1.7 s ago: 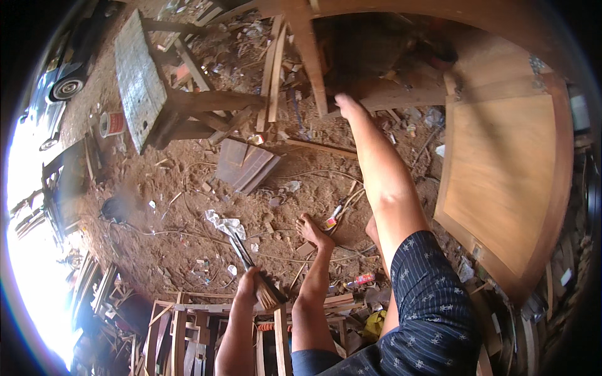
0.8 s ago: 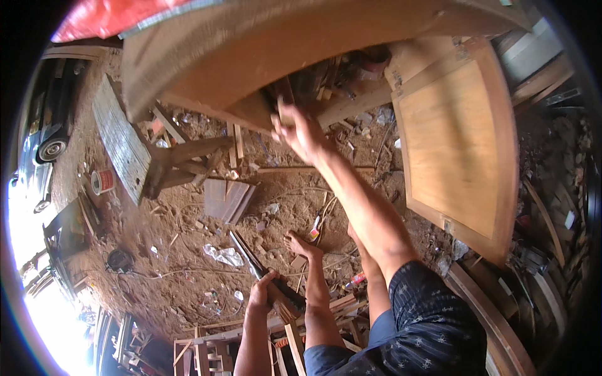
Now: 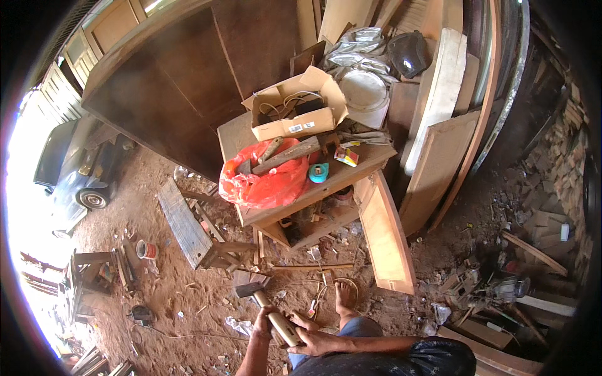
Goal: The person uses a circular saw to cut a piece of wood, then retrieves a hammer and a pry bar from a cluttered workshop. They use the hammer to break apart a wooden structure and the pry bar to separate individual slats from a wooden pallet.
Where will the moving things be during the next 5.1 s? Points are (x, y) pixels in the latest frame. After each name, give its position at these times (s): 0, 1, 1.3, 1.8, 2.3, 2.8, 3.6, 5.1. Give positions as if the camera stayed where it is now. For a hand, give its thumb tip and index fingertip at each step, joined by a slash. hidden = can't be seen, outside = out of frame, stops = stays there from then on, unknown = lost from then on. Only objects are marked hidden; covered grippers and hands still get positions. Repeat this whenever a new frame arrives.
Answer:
bunch of wooden-handled chisels: (276, 331) (252, 338) (251, 339) (256, 367) (253, 351) (253, 334) hidden outside
hatchet with light wooden handle: (273, 315) (244, 330) (244, 334) (244, 361) (241, 346) (239, 326) (256, 344) (135, 354)
light brown wooden cabinet door: (386, 233) (334, 225) (302, 216) hidden hidden hidden hidden hidden
left hand: (271, 307)/(277, 308) (239, 323)/(247, 324) (238, 326)/(245, 328) (238, 350)/(248, 352) (234, 338)/(245, 341) (233, 319)/(245, 323) (250, 338)/(260, 339) outside
right hand: (293, 350)/(295, 327) (325, 248)/(326, 247) (317, 184)/(317, 175) (327, 122)/(328, 112) (337, 106)/(336, 95) (315, 145)/(324, 137) (267, 188)/(261, 187) (132, 355)/(133, 353)

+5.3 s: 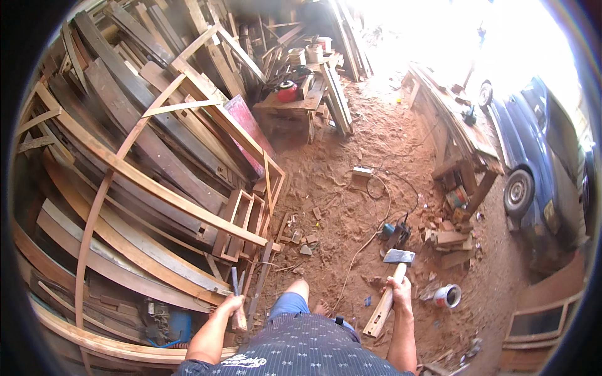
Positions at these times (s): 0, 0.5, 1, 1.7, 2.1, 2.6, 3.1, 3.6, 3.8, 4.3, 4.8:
bunch of wooden-handled chisels: (237, 303) (270, 207) (327, 100) (351, 61) (341, 64) (327, 63) stops
hatchet with light wooden handle: (389, 291) (402, 227) (415, 155) (418, 91) (413, 86) (403, 73) (378, 65) (343, 63) (334, 61) stops
pointed tool with broad dark brown handle: hidden hidden hidden hidden (319, 73) (319, 73) (319, 73) (319, 73) (320, 74) (318, 76) (344, 42)
left hand: (246, 298)/(244, 301) (281, 209)/(279, 211) (330, 108)/(326, 111) (351, 69)/(351, 70) (340, 69)/(336, 73) (326, 69)/(319, 70) (336, 77)/(332, 79) (347, 84)/(344, 87) (335, 77)/(330, 77) (327, 76)/(322, 81) (351, 43)/(347, 48)
right hand: (389, 279)/(394, 279) (400, 225)/(399, 227) (394, 176)/(394, 178) (416, 90)/(416, 91) (414, 85)/(414, 86) (407, 73)/(407, 74) (383, 62)/(382, 64) (350, 56)/(349, 58) (343, 55)/(341, 56) (380, 70)/(380, 73) (352, 38)/(351, 41)

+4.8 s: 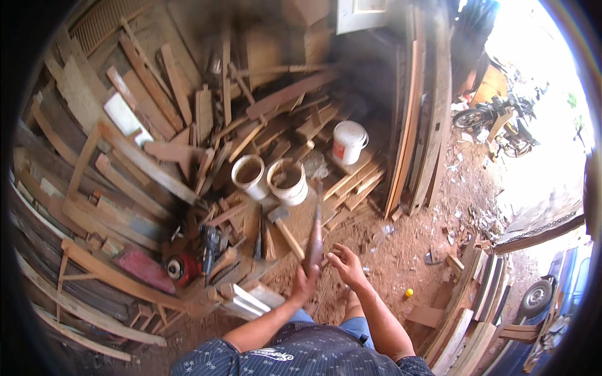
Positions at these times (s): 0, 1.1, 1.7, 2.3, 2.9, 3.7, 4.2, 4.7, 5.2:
pointed tool with broad dark brown handle: (314, 240) (419, 146) (385, 61) (406, 36) outside outside outside outside hidden
grey-blue cupboard door: (363, 14) outside outside (440, 5) (440, 5) (440, 5) (440, 5) (440, 5) (427, 15)
metal pincers with reddish handles: hidden hidden hidden (356, 0) hidden hidden (349, 5) (387, 23) (335, 218)
left hand: (315, 267)/(307, 261) (342, 10)/(328, 8) (445, 49)/(438, 36) (388, 39)/(385, 36) (344, 58)/(341, 56) (347, 5)/(336, 2) (334, 3)/(332, 4) (398, 31)/(393, 33) (334, 215)/(336, 217)
right hand: (331, 257)/(335, 246) (425, 162)/(421, 149) (394, 82)/(397, 69) (409, 38)/(404, 33) outside (352, 9)/(353, 12) (386, 10)/(388, 10) (400, 45)/(397, 41) (447, 49)/(454, 47)

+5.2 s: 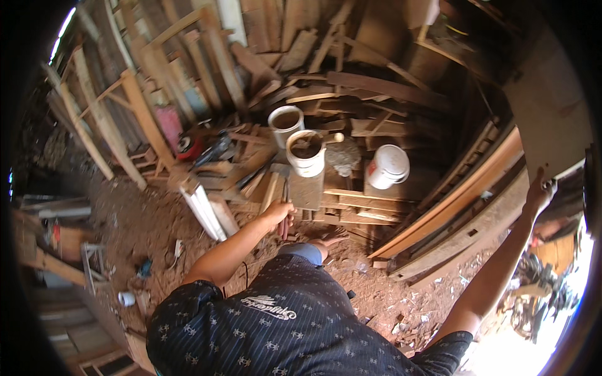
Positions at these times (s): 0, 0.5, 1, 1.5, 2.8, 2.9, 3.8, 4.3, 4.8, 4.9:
grey-blue cupboard door: (547, 113) (487, 56) (487, 56) hidden hidden hidden hidden hidden hidden hidden
metal pincers with reddish handles: (285, 207) (243, 208) (256, 175) hidden hidden hidden hidden hidden (259, 177) (259, 177)
white-painted timber with notched ends: (204, 211) (204, 211) (204, 211) (204, 211) (204, 211) (204, 211) (204, 211) (204, 210) (199, 235) (190, 248)
left hand: (293, 206)/(294, 208) (249, 214)/(246, 215) (257, 189)/(254, 181) (266, 235)/(267, 234) (261, 354)/(264, 351) (259, 353)/(262, 350) (185, 254)/(186, 248) (186, 193)/(190, 173) (176, 237)/(179, 224) (164, 246)/(170, 234)
right hand: (539, 164)/(549, 170) (426, 112)/(439, 101) (322, 341)/(322, 342) (266, 338)/(270, 339) (184, 364)/(183, 361) (186, 368)/(186, 365) (210, 375)/(213, 375) (204, 347)/(209, 348) (189, 299)/(202, 302) (184, 282)/(201, 283)

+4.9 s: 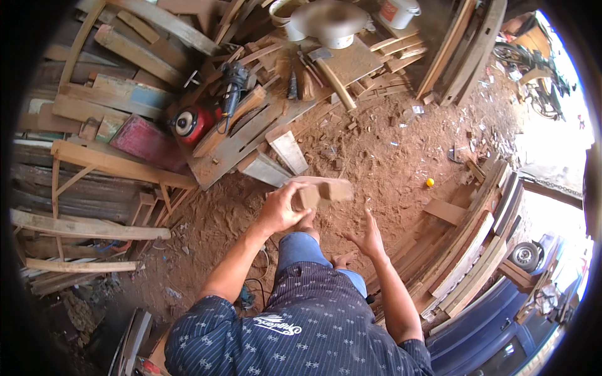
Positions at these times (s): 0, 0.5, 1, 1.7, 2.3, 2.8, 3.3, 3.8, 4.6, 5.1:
hatchet with light wooden handle: (332, 80) (332, 80) (333, 74) (382, 143) (420, 332) (408, 329) (421, 329) (428, 318) (427, 316) (437, 314)
white-painted timber with notched ends: (318, 191) (274, 143) (222, 156) (264, 194) (375, 274) (366, 277) (372, 283) (360, 279) (365, 276) (365, 279)
left hand: (310, 209)/(304, 184) (257, 164)/(262, 144) (211, 194)/(205, 178) (259, 209)/(256, 206) (407, 280)/(390, 272) (405, 289)/(388, 278) (409, 293)/(390, 282) (401, 288)/(383, 271) (402, 289)/(385, 272) (403, 293)/(385, 273)
right hand: (348, 233)/(362, 213) (291, 188)/(318, 161) (330, 96)/(343, 88) (381, 191)/(388, 182) (418, 331)/(418, 330) (405, 332)/(407, 331) (418, 334)/(419, 332) (425, 325)/(427, 323) (424, 322)/(427, 320) (432, 321)/(435, 318)

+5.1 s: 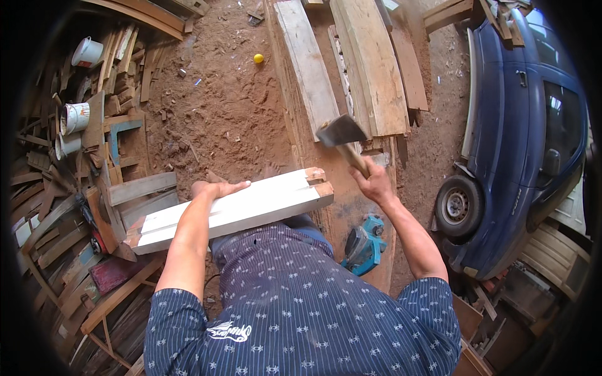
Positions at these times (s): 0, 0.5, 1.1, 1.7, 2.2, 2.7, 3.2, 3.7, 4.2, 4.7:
hatchet with light wooden handle: (353, 155) (347, 159) (355, 166) (342, 190) (363, 172) (367, 187) (367, 187) hidden hidden hidden
white-painted timber with notched ends: (231, 209) (231, 210) (230, 215) (230, 215) (208, 211) (216, 187) (119, 134) (79, 80) (61, 72) (91, 15)
left hand: (251, 188)/(218, 191) (252, 191)/(223, 189) (243, 194)/(223, 185) (244, 190)/(225, 185) (265, 184)/(244, 182) (249, 174)/(221, 161) (128, 162)/(131, 139) (62, 110)/(75, 81) unknown
right hand: (352, 171)/(358, 162) (348, 176)/(355, 168) (347, 182)/(353, 171) (346, 196)/(354, 187) (343, 172)/(350, 168) (365, 163)/(369, 143) (90, 172)/(65, 103) unknown

